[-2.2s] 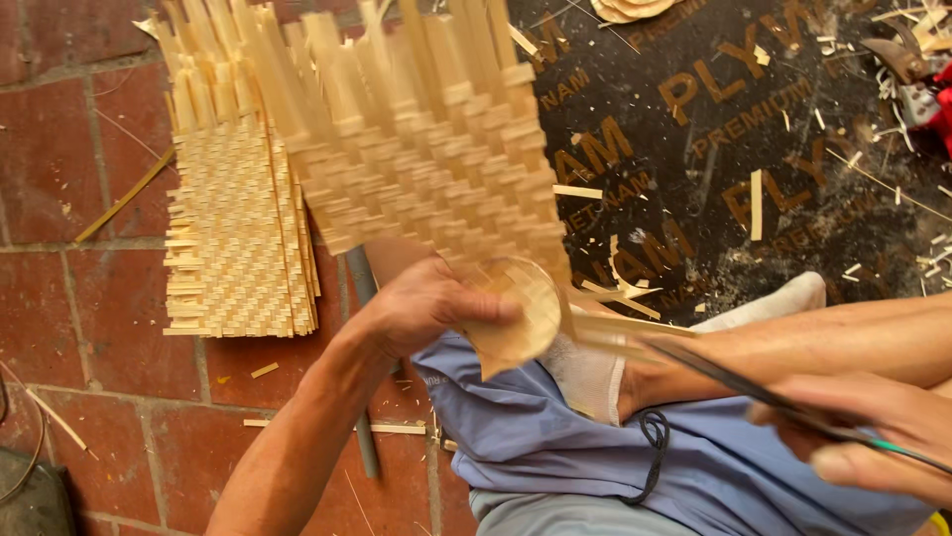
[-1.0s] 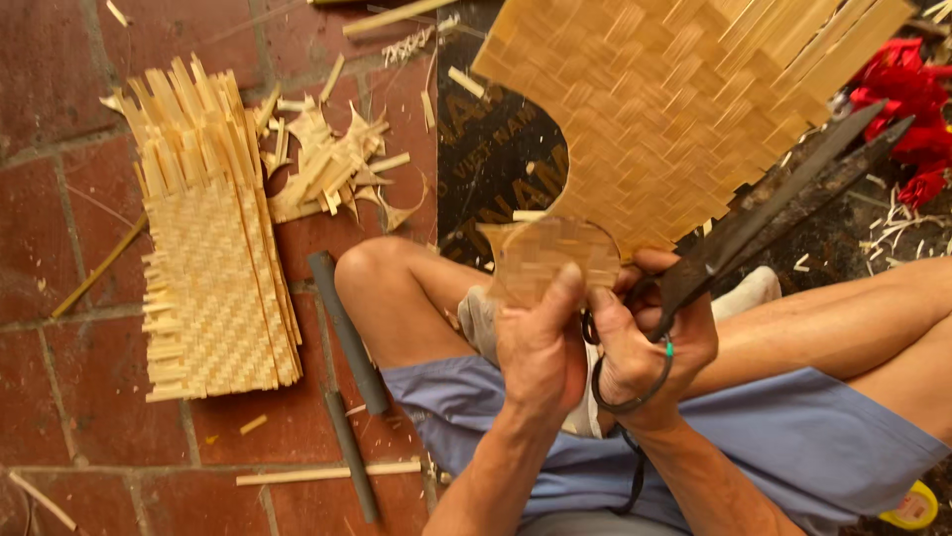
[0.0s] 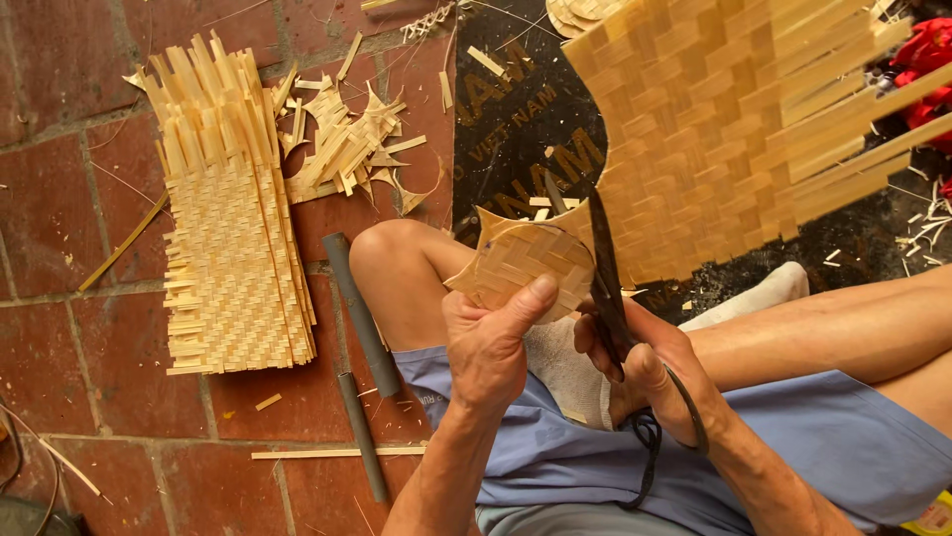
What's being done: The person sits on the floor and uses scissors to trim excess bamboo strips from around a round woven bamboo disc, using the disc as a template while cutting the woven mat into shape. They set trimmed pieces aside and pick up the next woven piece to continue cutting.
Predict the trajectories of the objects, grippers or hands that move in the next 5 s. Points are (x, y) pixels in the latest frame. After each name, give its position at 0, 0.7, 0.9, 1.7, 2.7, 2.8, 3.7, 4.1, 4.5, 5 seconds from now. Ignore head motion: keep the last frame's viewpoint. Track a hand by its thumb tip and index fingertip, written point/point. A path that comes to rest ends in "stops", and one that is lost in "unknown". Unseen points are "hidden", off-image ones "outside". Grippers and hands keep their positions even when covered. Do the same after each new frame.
large dark metal scissors: (613, 313) (620, 327) (626, 330) (637, 357) (627, 338) (627, 337) (638, 341) (637, 340) (618, 336) (601, 323)
woven bamboo mat with curved cutouts: (707, 141) (749, 195) (769, 214) (723, 206) (760, 292) (759, 306) (676, 280) (619, 251) (599, 255) (598, 247)
round woven bamboo template disc: (535, 271) (537, 285) (539, 290) (523, 292) (544, 311) (545, 314) (551, 333) (544, 338) (538, 353) (537, 361)
left hand: (543, 285)/(550, 266) (541, 300)/(553, 279) (548, 308)/(560, 285) (533, 306)/(539, 284) (552, 329)/(565, 296) (552, 333)/(568, 294) (551, 357)/(567, 326) (544, 362)/(560, 332) (531, 375)/(539, 354) (529, 383)/(540, 355)
right hand: (652, 358)/(581, 312) (631, 376)/(588, 329) (640, 385)/(596, 330) (702, 406)/(593, 351) (667, 387)/(600, 342) (657, 383)/(598, 345) (645, 384)/(609, 341) (642, 385)/(603, 330) (628, 384)/(599, 332) (615, 383)/(586, 310)

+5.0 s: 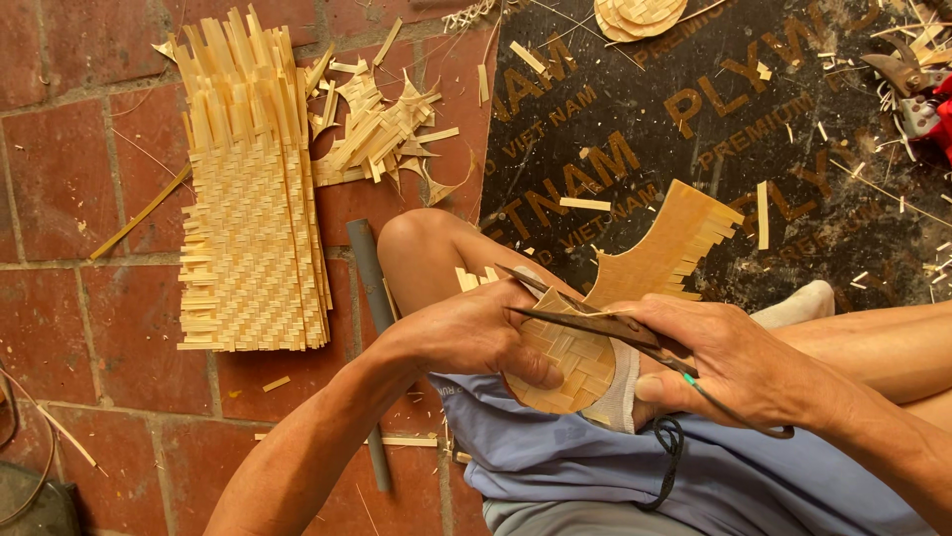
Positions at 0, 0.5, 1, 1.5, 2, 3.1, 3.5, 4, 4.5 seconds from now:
large dark metal scissors: (628, 329) (646, 265) (805, 279) (693, 323) (654, 342) (677, 357) (679, 357) (685, 360) (703, 370)
woven bamboo mat with curved cutouts: (659, 250) (654, 213) stops
round woven bamboo template disc: (561, 362) (556, 322) (636, 268) (588, 291) (598, 296) (612, 320) (611, 324) (613, 334) (619, 357)
left hand: (553, 383)/(563, 356) (552, 346)/(563, 325) (582, 304)/(582, 229) (597, 289)/(598, 264) (609, 295)/(606, 271) (627, 323)/(631, 298) (629, 330)/(639, 306) (630, 342)/(640, 319) (639, 368)/(650, 343)
right hand: (641, 390)/(612, 315) (607, 333)/(607, 277) (679, 294)/(730, 250) (665, 348)/(666, 281) (627, 376)/(621, 342) (657, 396)/(652, 369) (661, 400)/(657, 377) (675, 406)/(662, 363) (704, 408)/(672, 349)

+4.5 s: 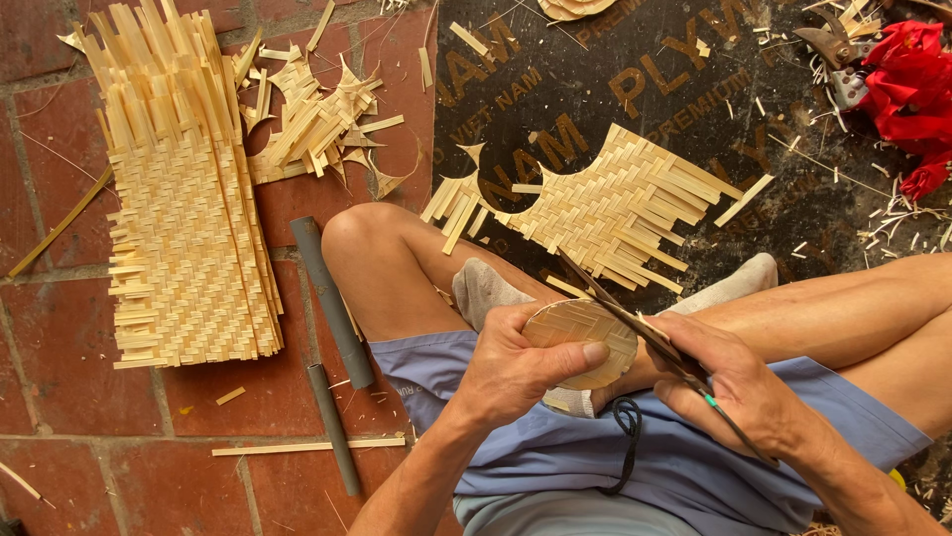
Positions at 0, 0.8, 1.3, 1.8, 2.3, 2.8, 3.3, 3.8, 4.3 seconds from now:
large dark metal scissors: (662, 348) (661, 378) (672, 375) (665, 289) (711, 216) (720, 202) (712, 202) (669, 227) (729, 206)
round woven bamboo template disc: (579, 342) (588, 386) (588, 394) (560, 337) (625, 251) (645, 253) (640, 239) (621, 260) (635, 254)
pale round woven bamboo disc: hidden hidden hidden hidden hidden hidden (660, 226) (628, 253) (604, 229)
left hand: (597, 352)/(608, 326) (582, 409)/(595, 370) (584, 417)/(586, 387) (565, 336)/(582, 320) (587, 199)/(643, 237) (619, 229)/(634, 198) (618, 213)/(618, 196) (594, 229)/(591, 225) (568, 209)/(567, 205)
right hand: (665, 386)/(632, 330) (708, 408)/(652, 328) (726, 399)/(661, 328) (629, 344)/(632, 272) (661, 255)/(661, 216) (683, 228)/(676, 198) (659, 225)/(672, 192) (626, 262)/(639, 218) (674, 232)/(689, 201)

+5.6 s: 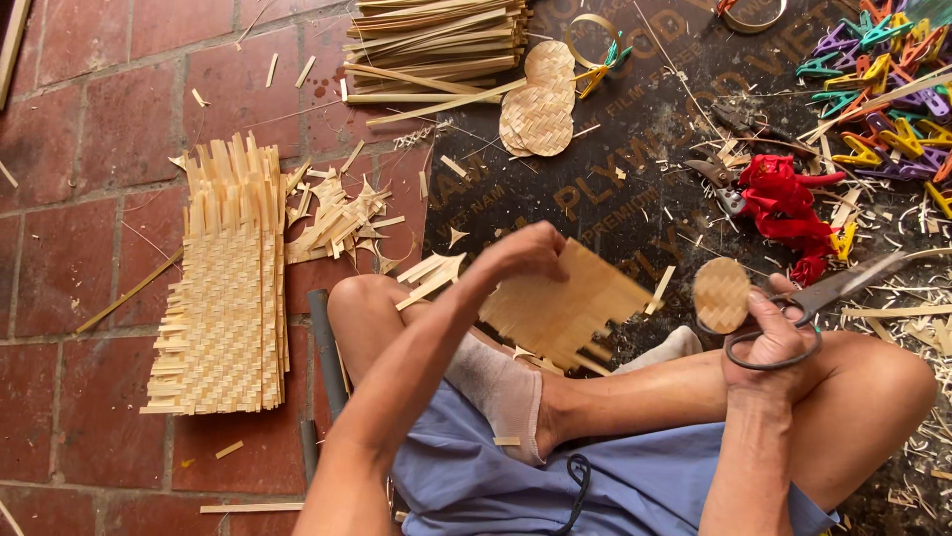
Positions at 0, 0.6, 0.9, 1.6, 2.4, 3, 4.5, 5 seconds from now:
large dark metal scissors: (803, 305) (683, 264) (554, 308) (608, 283) (549, 305) (488, 302) (573, 303) (536, 374)
woven bamboo mat with curved cutouts: (562, 305) (473, 366) (488, 359) (502, 362) (482, 353) (502, 380) (483, 337) (480, 240)
round woven bamboo template disc: (721, 295) (609, 319) (523, 375) (549, 346) (505, 371) (467, 368) (436, 367) (424, 287)
left hand: (573, 279)/(579, 264) (447, 437)/(465, 406) (466, 419)/(466, 402) (471, 424)/(488, 399) (401, 388)/(432, 373) (438, 385)/(468, 383) (426, 366)/(442, 356) (410, 300)/(419, 277)
right hand: (757, 286)/(779, 264) (643, 301)/(645, 255) (537, 348)/(535, 304) (575, 321)/(578, 270) (524, 349)/(525, 310) (477, 336)/(474, 300) (538, 326)/(549, 274) (528, 415)/(522, 358)

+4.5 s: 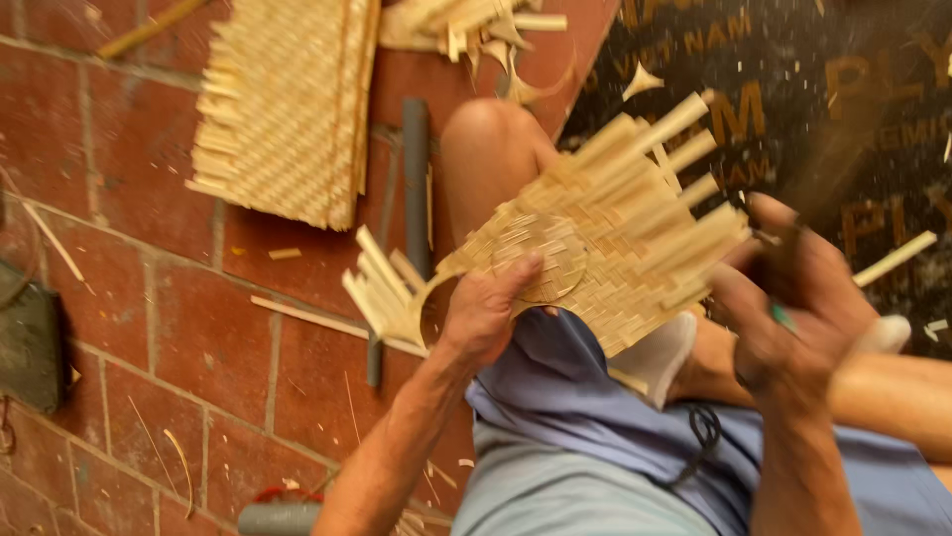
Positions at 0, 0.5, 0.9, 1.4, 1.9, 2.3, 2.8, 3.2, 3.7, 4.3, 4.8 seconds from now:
large dark metal scissors: (785, 261) (667, 313) (677, 289) (811, 380) (751, 280) (791, 288) (807, 297) (795, 293) (754, 283) (763, 292) (769, 293)
woven bamboo mat with curved cutouts: (602, 238) (689, 120) (757, 159) (753, 178) (730, 251) (738, 268) (744, 274) (735, 265) (715, 267) (723, 272) (724, 272)
round woven bamboo template disc: (540, 258) (582, 166) (651, 185) (660, 205) (674, 288) (685, 300) (692, 303) (686, 300) (672, 300) (677, 305) (676, 307)
left hand: (531, 255)/(547, 245) (562, 179)/(575, 147) (636, 191)/(653, 167) (643, 213)/(658, 200) (585, 318)/(653, 281) (636, 350)/(659, 317) (642, 348)/(661, 321) (646, 354)/(664, 321) (631, 358)/(649, 326) (636, 368)/(657, 337) (642, 366)/(658, 341)
right hand: (718, 270)/(764, 204) (648, 360)/(647, 283) (671, 344)/(661, 265) (702, 380)/(779, 342) (693, 307)/(792, 251) (702, 315)/(803, 275) (715, 315)/(817, 286) (712, 308)/(809, 275) (693, 311)/(784, 265) (673, 321)/(793, 272) (678, 323)/(800, 272)

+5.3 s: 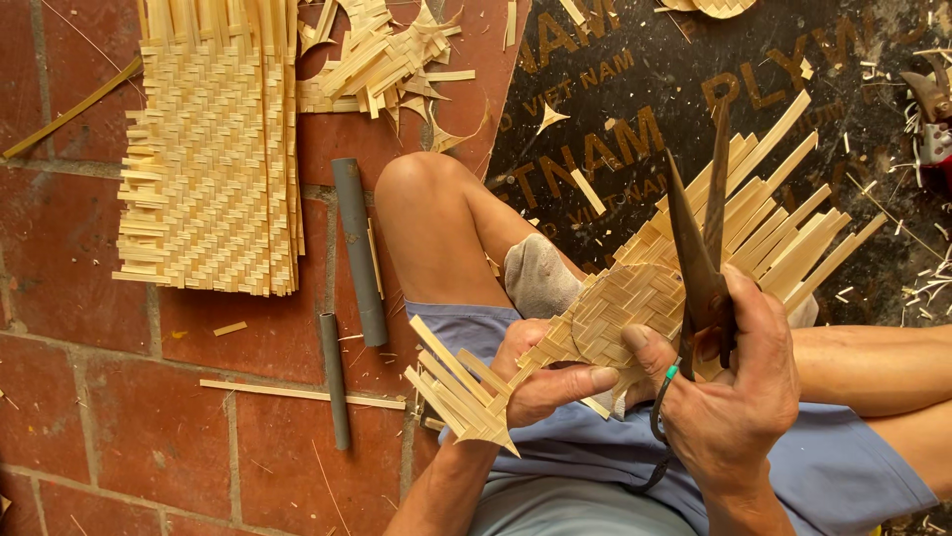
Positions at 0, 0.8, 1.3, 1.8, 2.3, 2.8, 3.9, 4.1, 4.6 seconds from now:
large dark metal scissors: (707, 298) (736, 312) (733, 308) (712, 295) (631, 279) (661, 376) (618, 334) (620, 339) (622, 343)
woven bamboo mat with curved cutouts: (662, 275) (675, 288) (677, 287) (664, 267) (607, 269) (563, 172) (681, 235) (683, 242) (683, 253)
round woven bamboo template disc: (628, 316) (641, 330) (639, 331) (631, 316) (581, 305) (488, 210) (574, 257) (575, 265) (576, 266)
left hand: (606, 376)/(615, 350) (617, 385)/(627, 355) (613, 388)/(621, 356) (592, 383)/(601, 349) (569, 332)/(577, 293) (477, 229)/(474, 193) (560, 271)/(566, 241) (563, 274)/(570, 249) (564, 281)/(574, 261)
right hand: (631, 326)/(726, 270) (656, 341)/(739, 299) (653, 342)/(740, 292) (641, 323)/(721, 267) (592, 314)/(659, 250) (627, 379)/(648, 312) (615, 376)/(580, 344) (616, 381)/(583, 341) (589, 373)/(585, 361)

